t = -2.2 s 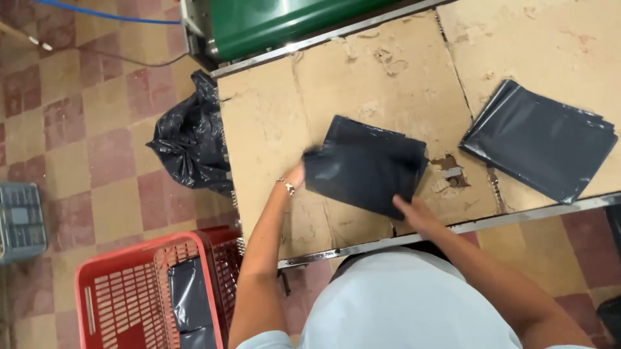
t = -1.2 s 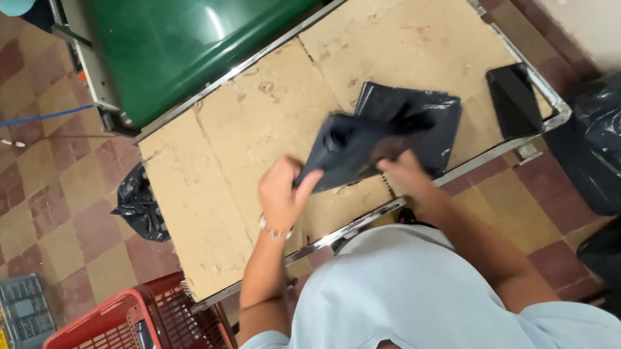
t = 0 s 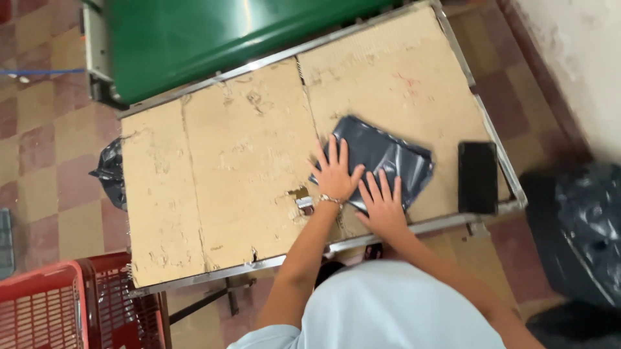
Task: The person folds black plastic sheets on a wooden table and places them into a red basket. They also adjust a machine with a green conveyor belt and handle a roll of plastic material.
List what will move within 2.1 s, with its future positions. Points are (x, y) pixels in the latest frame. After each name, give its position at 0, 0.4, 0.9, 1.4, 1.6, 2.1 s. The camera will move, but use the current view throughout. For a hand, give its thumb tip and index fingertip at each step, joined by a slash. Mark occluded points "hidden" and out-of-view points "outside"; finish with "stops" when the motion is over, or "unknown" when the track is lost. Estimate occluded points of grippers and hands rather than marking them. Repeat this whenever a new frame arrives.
folded black plastic bag stack: (376, 167) (371, 166) (319, 200) outside outside outside
left hand: (362, 166)/(344, 142) (347, 146)/(322, 133) (279, 213)/(277, 198) outside outside outside
right hand: (356, 213)/(359, 182) (352, 216)/(358, 183) (351, 182)/(352, 160) outside outside outside

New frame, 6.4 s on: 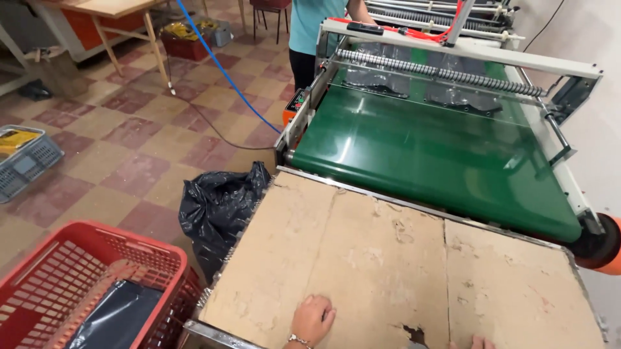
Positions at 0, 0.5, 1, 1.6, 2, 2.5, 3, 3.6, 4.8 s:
left hand: (333, 311)/(328, 314) (336, 314)/(329, 316) (339, 311)/(333, 316) (340, 310)/(336, 314) (340, 311)/(335, 315) (341, 310)/(336, 315) (342, 311)/(337, 317) (341, 312)/(337, 317) (365, 213)/(364, 220)

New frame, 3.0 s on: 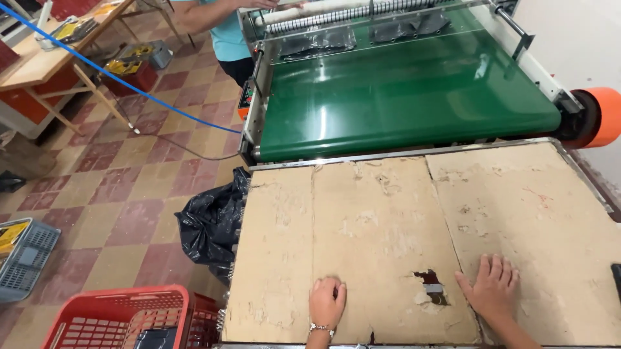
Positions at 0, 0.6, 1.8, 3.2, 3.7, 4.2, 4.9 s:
black plastic bag stack: (316, 41) (316, 41) (316, 41) (317, 175) (313, 197) (311, 199) (302, 198)
left hand: (342, 285)/(340, 292) (343, 285)/(341, 292) (341, 182)/(342, 188) (318, 269)/(322, 274) (333, 274)/(313, 257) (361, 290)/(341, 268) (358, 341)/(336, 299)
right hand: (457, 275)/(486, 256) (457, 274)/(486, 256) (453, 186)/(447, 190) (414, 244)/(394, 246) (376, 266)/(385, 261) (370, 269)/(380, 272) (374, 274)/(385, 251)

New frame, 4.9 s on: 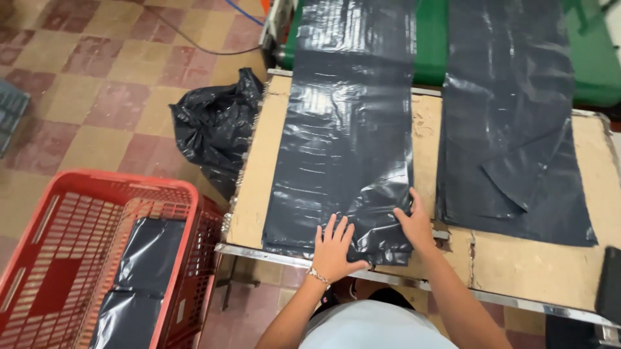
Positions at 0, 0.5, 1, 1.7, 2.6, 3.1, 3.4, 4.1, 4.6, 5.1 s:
black plastic bag stack: (347, 116) (357, 148) (384, 195) (366, 160) (376, 179) (375, 202) (375, 206) (366, 221) (346, 215) (346, 215)
black plastic bag stack: (509, 111) (509, 111) (509, 111) (509, 111) (509, 111) (509, 111) (509, 111) (509, 111) (525, 138) (517, 133)
left hand: (368, 266)/(352, 226) (265, 272)/(276, 250) (300, 220)/(308, 220) (304, 171)/(292, 166) (292, 147)/(321, 153) (315, 194)/(294, 176) (329, 253)/(329, 246) (332, 212)/(329, 206) (434, 219)/(438, 212) (456, 217)/(455, 216)
right hand: (397, 211)/(412, 191) (442, 232)/(425, 214) (508, 240)/(490, 236) (402, 127)/(409, 122) (429, 158)/(424, 165) (433, 225)/(427, 221) (384, 265)/(381, 231) (391, 256)/(386, 256) (513, 195)/(523, 180) (569, 228)/(578, 227)

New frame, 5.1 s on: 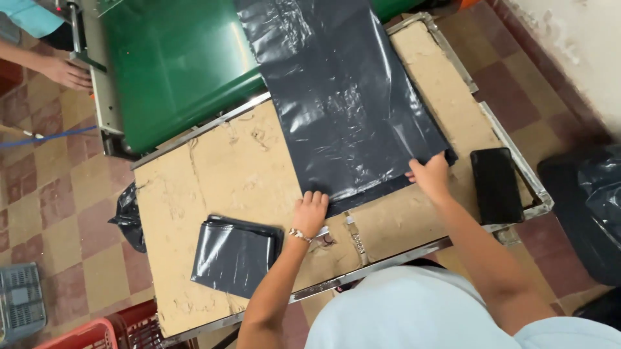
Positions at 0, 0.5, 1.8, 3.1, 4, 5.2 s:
black plastic bag stack: (335, 92) (334, 78) (334, 90) (347, 135) (354, 152) (370, 182)
left hand: (324, 202)/(323, 201) (336, 211)/(323, 192) (341, 191)/(342, 193) (289, 171)/(288, 171) (363, 171)/(339, 148) (278, 177)/(290, 174)
right hand: (410, 163)/(422, 153) (412, 144)/(430, 135) (373, 187)/(367, 178) (395, 135)/(409, 122) (377, 107)/(398, 80) (420, 156)/(413, 165)

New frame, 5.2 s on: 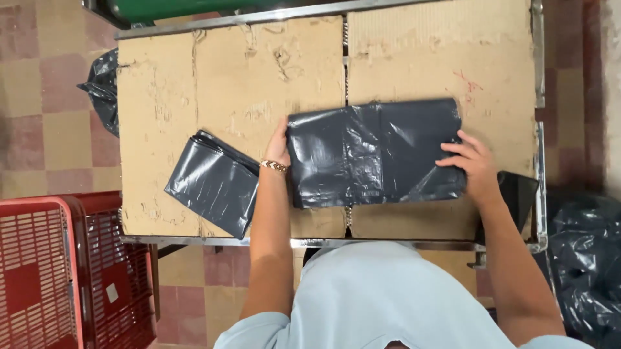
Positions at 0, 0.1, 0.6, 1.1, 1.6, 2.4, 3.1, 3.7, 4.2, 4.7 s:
black plastic bag stack: (375, 153) (374, 157) (377, 153) (374, 157) (370, 162) (373, 178) (370, 174) (364, 181) (363, 183) (356, 132)
left hand: (286, 118)/(300, 119) (293, 128)/(289, 123) (392, 129)/(388, 105) (338, 172)/(310, 140) (357, 229)/(349, 224) (372, 248)/(363, 247) (384, 250)/(368, 229) (360, 229)/(353, 230) (307, 178)/(284, 165) (305, 86)/(301, 74)
right hand: (450, 158)/(437, 164) (457, 161)/(440, 169) (382, 103)/(380, 90) (411, 116)/(432, 84) (360, 226)/(350, 199) (418, 210)/(400, 183) (431, 196)/(407, 170) (414, 190)/(413, 166) unknown

